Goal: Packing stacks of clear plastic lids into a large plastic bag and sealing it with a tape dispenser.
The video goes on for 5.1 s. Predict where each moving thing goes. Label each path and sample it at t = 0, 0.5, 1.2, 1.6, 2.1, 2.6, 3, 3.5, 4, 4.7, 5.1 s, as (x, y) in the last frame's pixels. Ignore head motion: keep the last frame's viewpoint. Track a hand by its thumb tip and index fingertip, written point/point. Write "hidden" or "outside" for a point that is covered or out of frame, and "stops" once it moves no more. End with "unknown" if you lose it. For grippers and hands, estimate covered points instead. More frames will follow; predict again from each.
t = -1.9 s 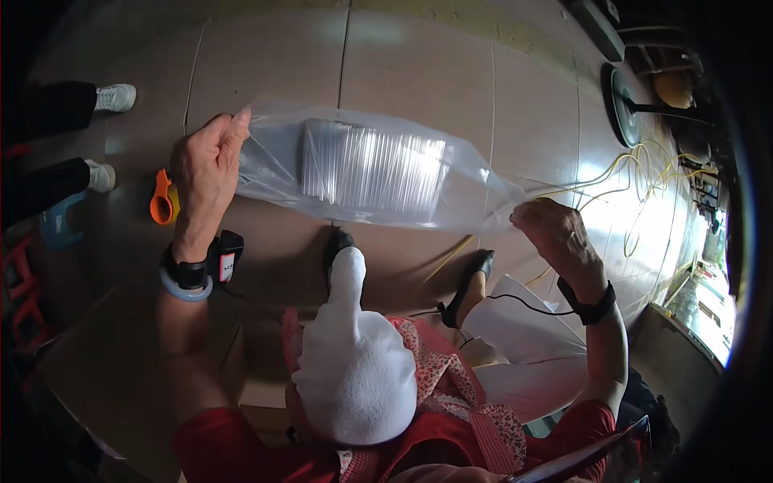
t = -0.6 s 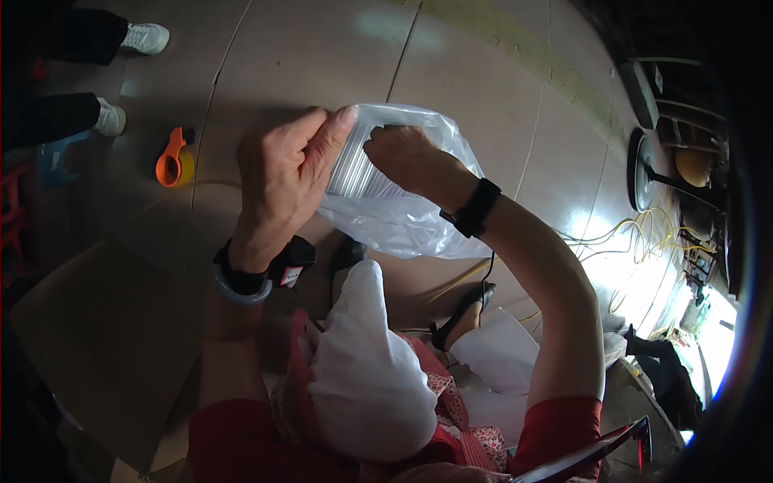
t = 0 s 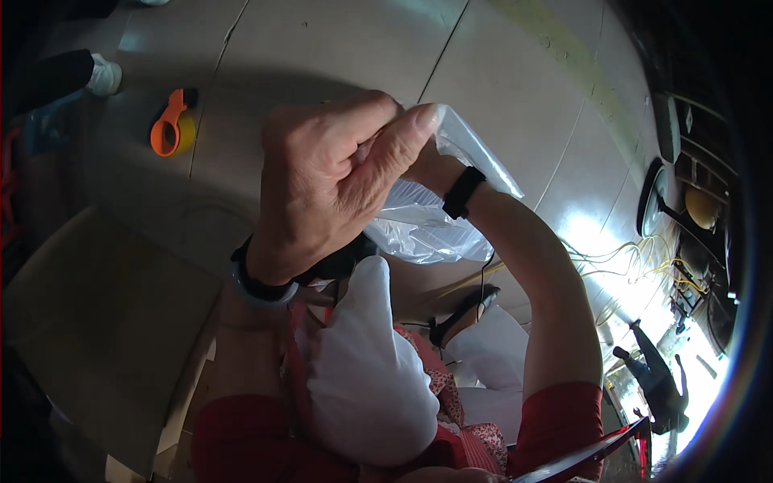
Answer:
large clear plastic bag: (437, 199) (448, 181) (458, 174) (406, 188) (413, 184) (398, 184) (392, 170) (459, 165) stops
stack of clear plastic lids: (411, 197) (433, 148) (432, 169) (425, 183) (436, 191) (410, 185) (403, 172) (453, 156) stops
left hand: (430, 123)/(389, 139) (357, 73)/(373, 98) (358, 122)/(351, 126) (325, 126)/(317, 127) (372, 176)/(366, 137) (342, 196)/(345, 177) (354, 168)/(363, 157) (284, 308)/(283, 299) (114, 128)/(129, 141) unknown
right hand: (381, 163)/(376, 148) (373, 132)/(371, 123) (394, 136)/(402, 139) (355, 182)/(352, 152) (356, 180)/(354, 152) (494, 173)/(531, 104) (493, 183)/(491, 146) (490, 337)/(490, 317) (545, 311)/(554, 296) (497, 336)/(506, 319) (455, 318)/(467, 312)

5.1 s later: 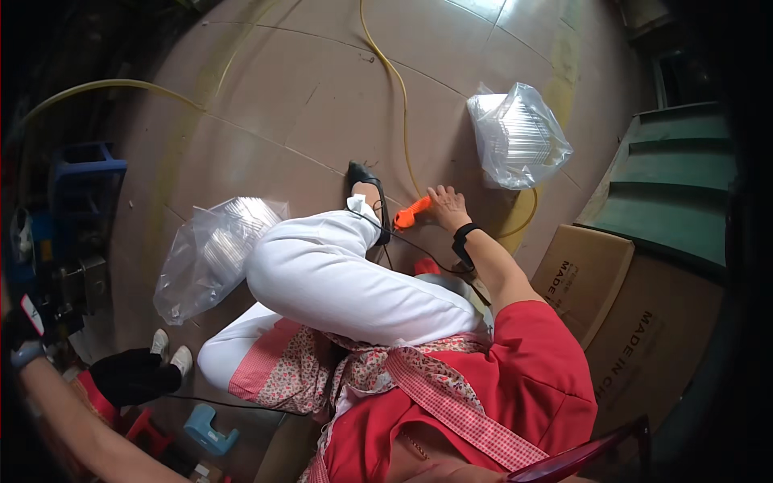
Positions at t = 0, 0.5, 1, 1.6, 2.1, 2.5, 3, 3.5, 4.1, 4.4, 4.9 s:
large clear plastic bag: (215, 256) (215, 256) (215, 256) (215, 256) (193, 277) (203, 262) (186, 276) (192, 288) (171, 299) (175, 294) (243, 256)
stack of clear plastic lids: (239, 235) (239, 235) (239, 235) (239, 235) (239, 235) (227, 253) (217, 262) (217, 262) (179, 286) (184, 289) (244, 262)
yellow air hose: hidden (160, 150) (208, 106) (263, 98) stops
orange air blow gun: (411, 214) (411, 197) (356, 134) (283, 60) stops
right hand: (436, 209)/(432, 193) (435, 174)/(435, 174) outside (212, 217)/(197, 185) (202, 234)/(204, 232) (206, 234)/(205, 230) (198, 263)/(175, 230) (227, 277)/(202, 265) (198, 264)/(193, 271) (182, 243)/(182, 242) (217, 235)/(222, 231)

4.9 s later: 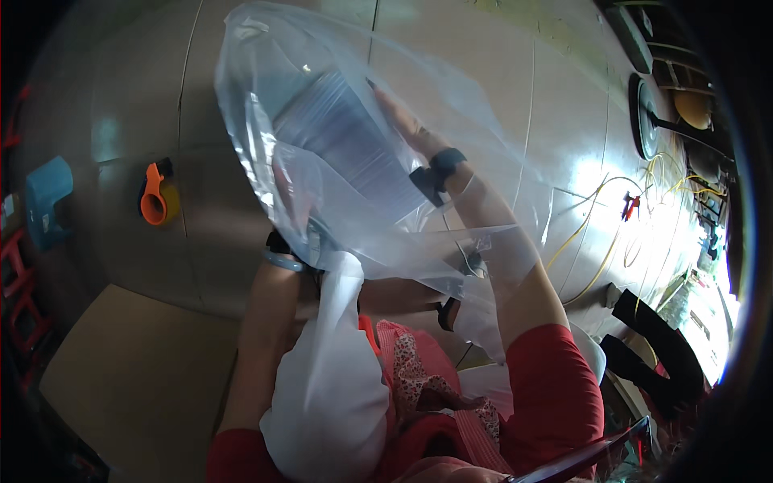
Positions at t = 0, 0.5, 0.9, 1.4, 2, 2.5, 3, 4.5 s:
large clear plastic bag: (368, 151) (349, 160) (364, 155) (338, 157) (333, 151) (344, 127) (316, 164) (294, 198)
stack of clear plastic lids: (350, 147) (337, 155) (334, 139) (321, 132) (312, 139) (312, 139) (317, 176) (291, 177)
left hand: (278, 166)/(292, 151) (259, 153)/(269, 142) (255, 121)/(263, 112) (279, 155)/(279, 144) (229, 177)/(250, 164) outside (166, 103)/(173, 104) (169, 203)/(158, 174)
right hand: (384, 92)/(373, 82) (355, 71)/(347, 79) (356, 51)/(347, 52) (382, 79)/(362, 81) (444, 128)/(405, 120) (422, 251)/(426, 204) (558, 223)/(547, 210) (524, 257)/(522, 252)

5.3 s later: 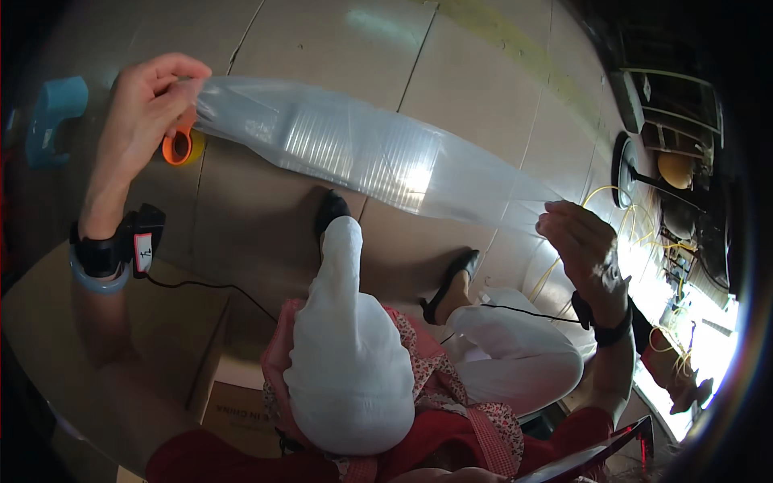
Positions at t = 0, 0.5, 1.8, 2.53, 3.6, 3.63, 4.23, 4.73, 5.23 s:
large clear plastic bag: (368, 151) (375, 146) (416, 176) (391, 148) (379, 147) (382, 147) (411, 148) (497, 156) (427, 140)
stack of clear plastic lids: (360, 151) (364, 144) (388, 145) (354, 140) stops
left hand: (203, 90)/(208, 89) (191, 73)/(196, 68) (348, 211)/(364, 192) (339, 146)/(323, 141) (375, 163)/(357, 154) (371, 164)/(356, 158) (300, 204)/(299, 176) (306, 201)/(309, 154) (353, 163)/(358, 154)
right hand: (546, 241)/(544, 230) (537, 245)/(535, 231) (477, 131)/(482, 139) (465, 119)/(474, 131) (456, 133)/(466, 142) (458, 134)/(469, 141) (499, 166)/(497, 154) (493, 183)/(512, 150) (430, 179)/(443, 168)

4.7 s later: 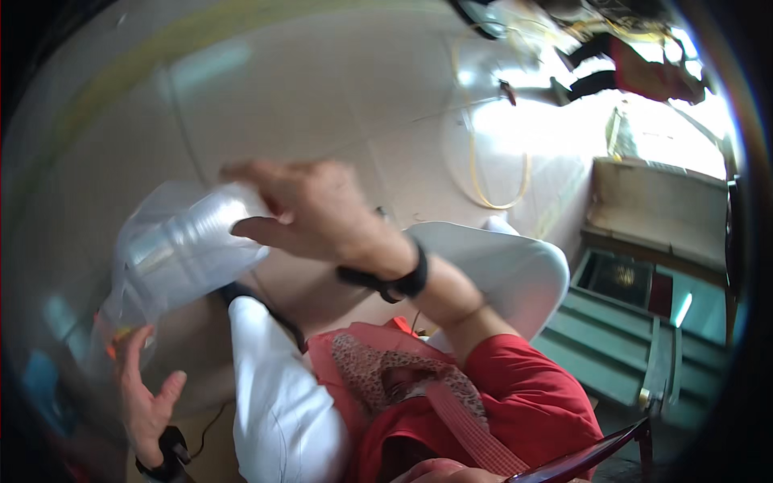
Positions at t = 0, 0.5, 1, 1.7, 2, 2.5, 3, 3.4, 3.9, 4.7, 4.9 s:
large clear plastic bag: (181, 254) (193, 232) (212, 250) (203, 294) (198, 288) (212, 254) (207, 255) (203, 261) (220, 250) (223, 245) (235, 241)
stack of clear plastic lids: (191, 242) (191, 242) (191, 242) (215, 251) (211, 248) (196, 256) stops
left hand: (171, 364)/(148, 330) (204, 264)/(201, 254) (169, 106)/(186, 115) (244, 204)/(228, 205) (242, 201)/(226, 200) (174, 336)/(166, 309) (169, 298)/(142, 264) (149, 318)/(141, 298) (182, 319)/(162, 304) (151, 316)/(133, 311) (169, 320)/(153, 316)
right hand: (243, 230)/(230, 178) (202, 283)/(199, 267) (272, 257)/(262, 265) (266, 225)/(234, 246) (258, 248)/(250, 265) (228, 281)/(220, 264) (225, 293)/(213, 265) (238, 296)/(237, 281) (233, 288)/(238, 276) (199, 293)/(199, 292) (208, 269)/(213, 266)

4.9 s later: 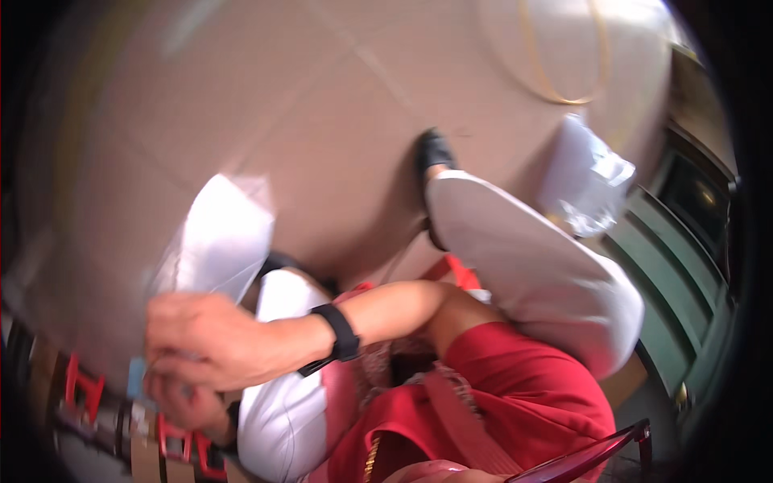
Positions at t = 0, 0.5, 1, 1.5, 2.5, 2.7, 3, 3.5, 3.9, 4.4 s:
large clear plastic bag: (217, 248) (202, 262) (208, 252) (206, 262) (174, 366) (195, 329) (185, 339) (169, 320) (175, 291) (156, 318)
stack of clear plastic lids: (221, 235) (221, 235) (210, 236) (208, 238) (197, 276) (197, 276) (189, 294) (185, 284) (177, 295) (170, 307)
left hand: (183, 359)/(170, 362) (211, 334)/(196, 312) (255, 238)/(248, 212) (259, 226)/(250, 203) (187, 364)/(168, 358) (177, 362)/(156, 367) (151, 374)/(158, 366) (136, 360)/(159, 365) (166, 380)/(175, 360) (137, 356)/(158, 366)
right hand: (164, 368)/(169, 358) (177, 376)/(168, 367) (192, 381)/(182, 371) (195, 393)/(183, 382) (184, 328)/(153, 320) (232, 298)/(198, 270) (200, 242)/(176, 231) (193, 143)/(186, 128) (186, 171)/(180, 157) (131, 257)/(123, 245)

